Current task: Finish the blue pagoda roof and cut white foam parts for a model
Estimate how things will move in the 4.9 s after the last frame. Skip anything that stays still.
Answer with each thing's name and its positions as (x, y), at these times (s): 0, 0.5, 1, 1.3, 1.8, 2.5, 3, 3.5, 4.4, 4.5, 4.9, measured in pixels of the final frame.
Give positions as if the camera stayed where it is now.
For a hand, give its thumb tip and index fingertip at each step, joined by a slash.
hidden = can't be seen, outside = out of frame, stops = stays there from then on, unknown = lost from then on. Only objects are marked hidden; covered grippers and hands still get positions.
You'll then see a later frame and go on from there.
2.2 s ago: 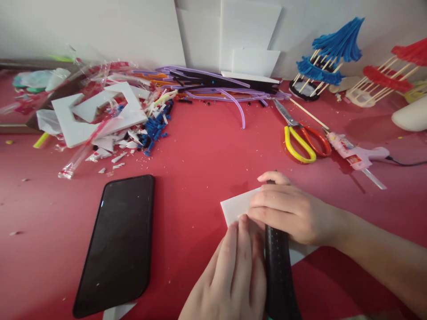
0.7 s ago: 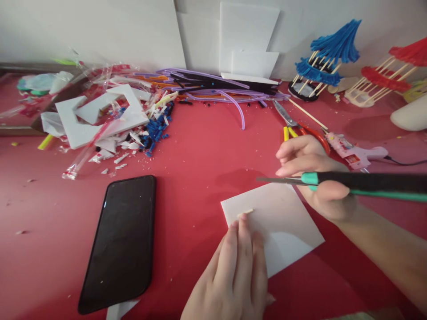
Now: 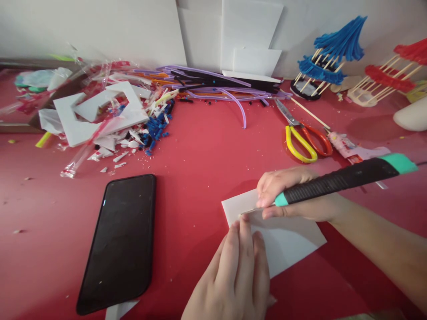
black and teal utility knife: (337, 180) (333, 182) (335, 180) (335, 180) (340, 178) (346, 173) (360, 161) (281, 256) (299, 253) (294, 251) (288, 251)
white foam board square: (274, 229) (274, 228) (274, 228) (274, 228) (273, 227) (274, 226) (274, 226) (263, 224) (261, 208) stops
short wooden stick piece: (246, 214) (246, 214) (247, 214) (246, 213) (246, 213) (246, 212) (246, 212) (246, 213) (263, 208) (261, 208) (256, 209)
left hand: (268, 281)/(257, 239) (268, 282)/(257, 238) (270, 282)/(256, 237) (268, 282)/(257, 237) (272, 283)/(257, 236) (271, 281)/(257, 237) (272, 280)/(257, 237) (250, 279)/(259, 239) (241, 256)/(244, 217) (251, 262)/(247, 221) (247, 263)/(256, 235)
right hand: (262, 218)/(263, 209) (260, 220)/(259, 211) (262, 220)/(261, 211) (263, 219)/(262, 211) (268, 217)/(266, 208) (273, 214)/(271, 205) (283, 187)/(287, 184) (262, 215)/(256, 221) (278, 208)/(269, 212) (278, 207)/(267, 211) (272, 207)/(263, 213)

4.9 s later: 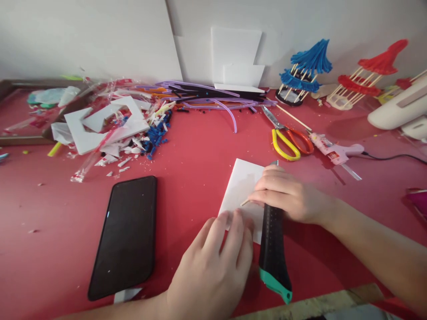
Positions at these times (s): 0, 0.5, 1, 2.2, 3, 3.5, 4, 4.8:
black and teal utility knife: (273, 236) (265, 233) (266, 234) hidden (303, 162) (315, 126) (328, 144) (285, 151)
left hand: (239, 250)/(247, 226) (237, 249)/(247, 229) (238, 249)/(247, 230) (260, 260)/(250, 226) stops

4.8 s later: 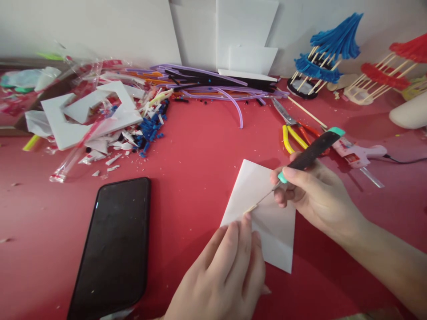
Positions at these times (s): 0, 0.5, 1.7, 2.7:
black and teal utility knife: (308, 156) (314, 155) (330, 144) (283, 162)
white foam board square: (260, 213) (260, 213) (269, 225) (263, 236)
short wooden stick piece: (251, 209) (250, 210) (225, 196) (223, 200)
left hand: (267, 280)/(255, 239) (267, 281)/(255, 240) (246, 270)/(255, 244) (248, 279)/(262, 251)
right hand: (282, 170)/(289, 169) (282, 171)/(291, 166) (315, 161)/(330, 138) (229, 197)/(219, 202)

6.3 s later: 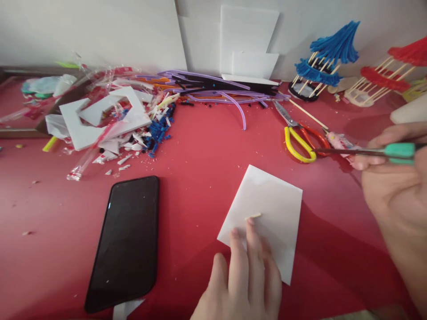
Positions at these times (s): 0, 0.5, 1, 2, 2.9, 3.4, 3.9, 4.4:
black and teal utility knife: (410, 153) (349, 183) (357, 163) (288, 165) (288, 165) (288, 165) (286, 160) (408, 146)
right hand: (403, 154)/(375, 127) (288, 208)/(293, 193) (309, 175)/(315, 175) (267, 212)/(260, 214) (265, 217)/(257, 224) (268, 206)/(261, 200) (287, 168)/(289, 158) outside/(347, 140)

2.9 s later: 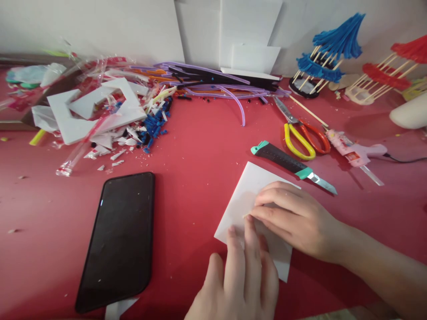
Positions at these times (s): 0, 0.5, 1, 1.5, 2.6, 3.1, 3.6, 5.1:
black and teal utility knife: (288, 163) (288, 163) (285, 157) (413, 144) (343, 175) (333, 180) (332, 179) (340, 177)
right hand: (263, 215)/(254, 222) (266, 204)/(259, 198) (286, 166)/(288, 156) outside/(349, 137) (296, 184)/(310, 189) (290, 191)/(311, 195) (289, 192)/(305, 191) (294, 187)/(299, 190)

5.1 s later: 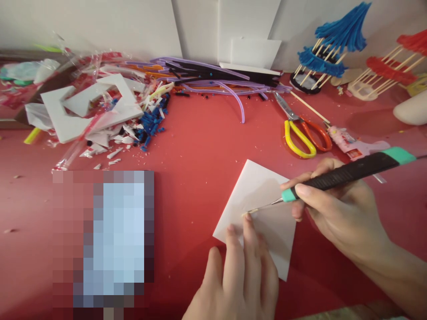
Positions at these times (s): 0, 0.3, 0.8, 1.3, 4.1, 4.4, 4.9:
black and teal utility knife: (342, 175) (344, 175) (350, 172) (395, 150) (306, 169) (314, 175) (314, 175)
white foam board square: (260, 216) (260, 216) (260, 216) (261, 216) (266, 225) stops
right hand: (294, 185)/(299, 188) (294, 185)/(299, 188) (300, 182)/(310, 186) (336, 154)/(358, 146) (296, 171)/(292, 158) (269, 203)/(261, 198) (263, 205)/(255, 207)

